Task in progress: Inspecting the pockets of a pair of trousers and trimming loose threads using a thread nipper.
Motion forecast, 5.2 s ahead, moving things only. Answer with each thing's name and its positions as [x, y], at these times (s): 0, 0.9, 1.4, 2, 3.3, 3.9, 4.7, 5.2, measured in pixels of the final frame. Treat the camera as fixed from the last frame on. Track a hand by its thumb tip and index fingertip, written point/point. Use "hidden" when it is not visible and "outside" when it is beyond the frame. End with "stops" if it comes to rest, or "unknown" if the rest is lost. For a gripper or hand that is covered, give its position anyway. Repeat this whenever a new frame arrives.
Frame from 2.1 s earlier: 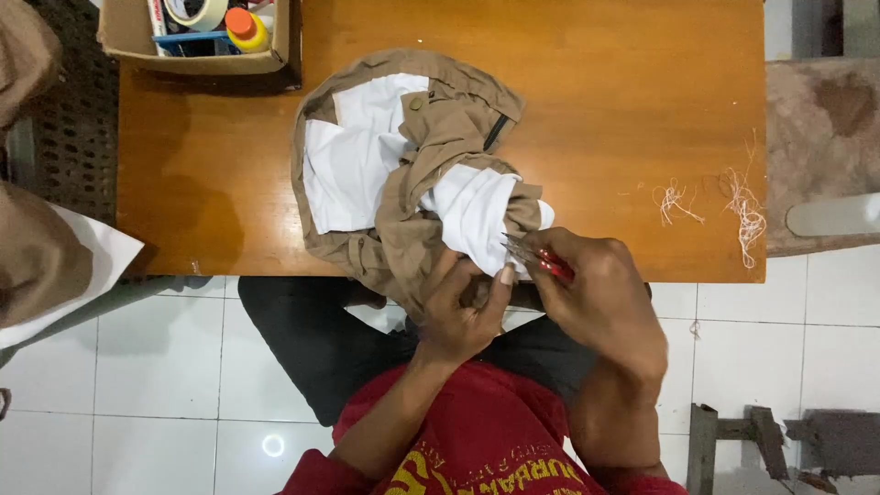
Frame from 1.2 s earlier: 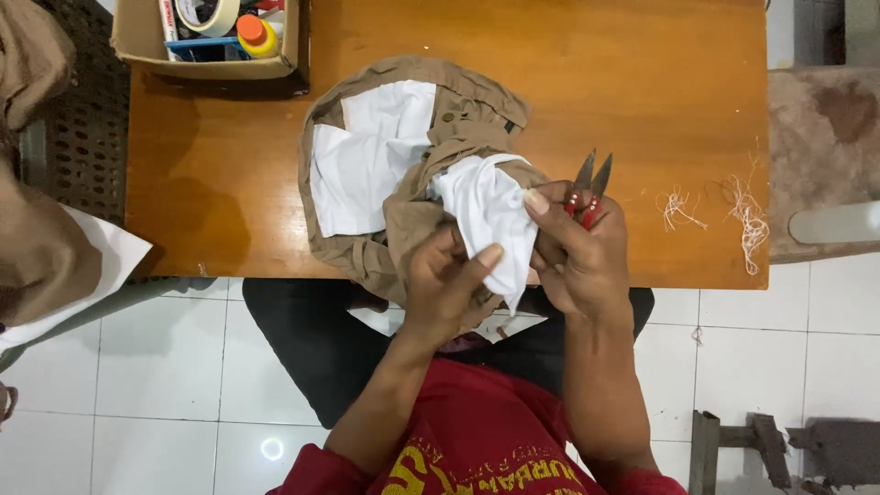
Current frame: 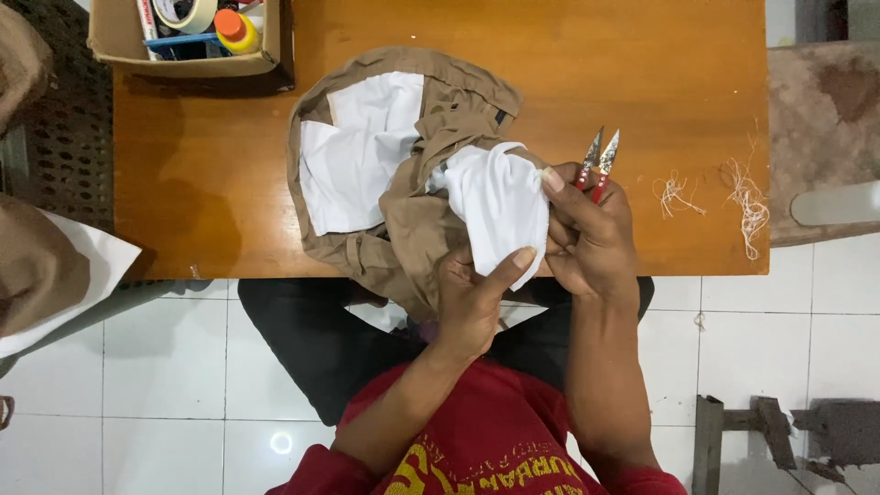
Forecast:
red-handled thread nipper: [594, 170] [583, 157] [570, 269] [545, 281] [542, 286] stops
left hand: [535, 253]/[523, 243] [539, 263]/[515, 263] [534, 262]/[514, 261] [530, 267]/[510, 278] [537, 273]/[518, 282] stops
right hand: [548, 180]/[548, 189] [534, 153]/[533, 164] [598, 254]/[566, 224] [557, 276]/[519, 292] [556, 261]/[527, 301] [557, 266]/[529, 305] stops

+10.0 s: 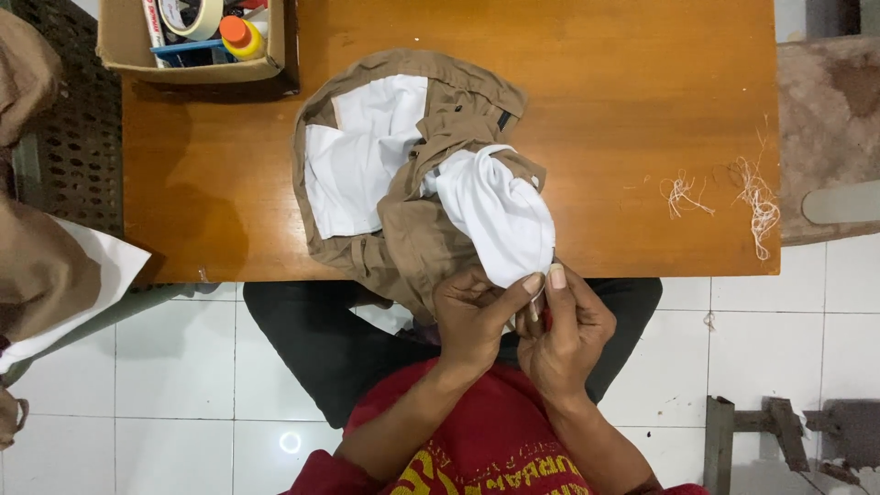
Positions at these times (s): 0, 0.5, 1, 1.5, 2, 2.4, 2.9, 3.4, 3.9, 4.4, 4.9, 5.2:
red-handled thread nipper: [547, 296] [549, 294] [550, 294] [552, 291] [553, 291] [555, 290] [553, 289] [553, 289] [559, 284] [556, 278] [551, 285] [550, 285]
left hand: [541, 286]/[526, 283] [543, 282]/[526, 283] [543, 284]/[527, 285] [546, 286]/[529, 286] [548, 282]/[533, 280] [548, 285]/[529, 285] [546, 287]/[531, 283] [548, 280]/[529, 308] [544, 283]/[528, 291] [538, 284]/[523, 271] stops
right hand: [557, 271]/[532, 281] [556, 270]/[534, 274] [554, 268]/[535, 267] [560, 269]/[539, 269] [560, 264]/[539, 268] [566, 268]/[544, 268] [561, 262]/[539, 266] [558, 261]/[538, 260] [569, 265]/[545, 263] [564, 262]/[547, 246] stops

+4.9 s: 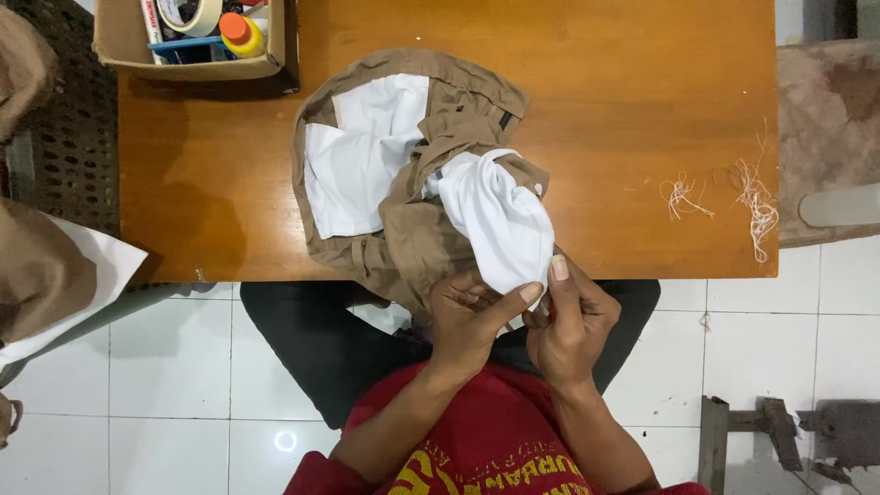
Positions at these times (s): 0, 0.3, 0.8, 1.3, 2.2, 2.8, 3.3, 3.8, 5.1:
red-handled thread nipper: [553, 287] [552, 287] [550, 288] [549, 290] [547, 288] [547, 287] [546, 287] [546, 286] [581, 289]
left hand: [537, 289]/[522, 281] [541, 287]/[524, 280] [540, 286]/[526, 279] [541, 289]/[521, 281] [541, 290]/[524, 280] [542, 292]/[523, 279] [536, 296]/[518, 286] [541, 292]/[521, 285] [540, 262]/[541, 244]
right hand: [558, 264]/[544, 249] [556, 263]/[543, 252] [556, 267]/[545, 250] [554, 267]/[546, 252] [555, 263]/[547, 248] [561, 266]/[552, 252] [554, 262]/[552, 241] [557, 261]/[554, 241] [547, 268]/[552, 275]

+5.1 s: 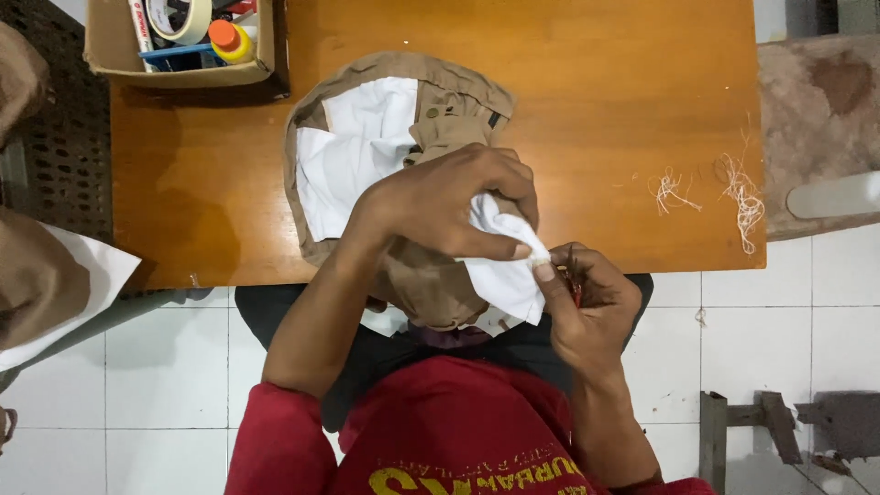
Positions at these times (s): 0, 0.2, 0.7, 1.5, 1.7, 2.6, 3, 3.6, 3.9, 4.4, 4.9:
red-handled thread nipper: [572, 279] [569, 277] [575, 283] [554, 277] [545, 273] [538, 267] stops
left hand: [529, 251]/[530, 234] [526, 247]/[523, 242] [521, 246]/[530, 237] [521, 252]/[530, 242] [524, 254]/[530, 245] [520, 260]/[530, 250] [524, 264]/[536, 250] [519, 263]/[530, 250] [523, 266]/[534, 252] stops
right hand: [538, 259]/[544, 266] [535, 259]/[542, 259] [534, 268]/[542, 261] [544, 274]/[539, 252] [556, 277]/[537, 248] [545, 272]/[530, 250] stops

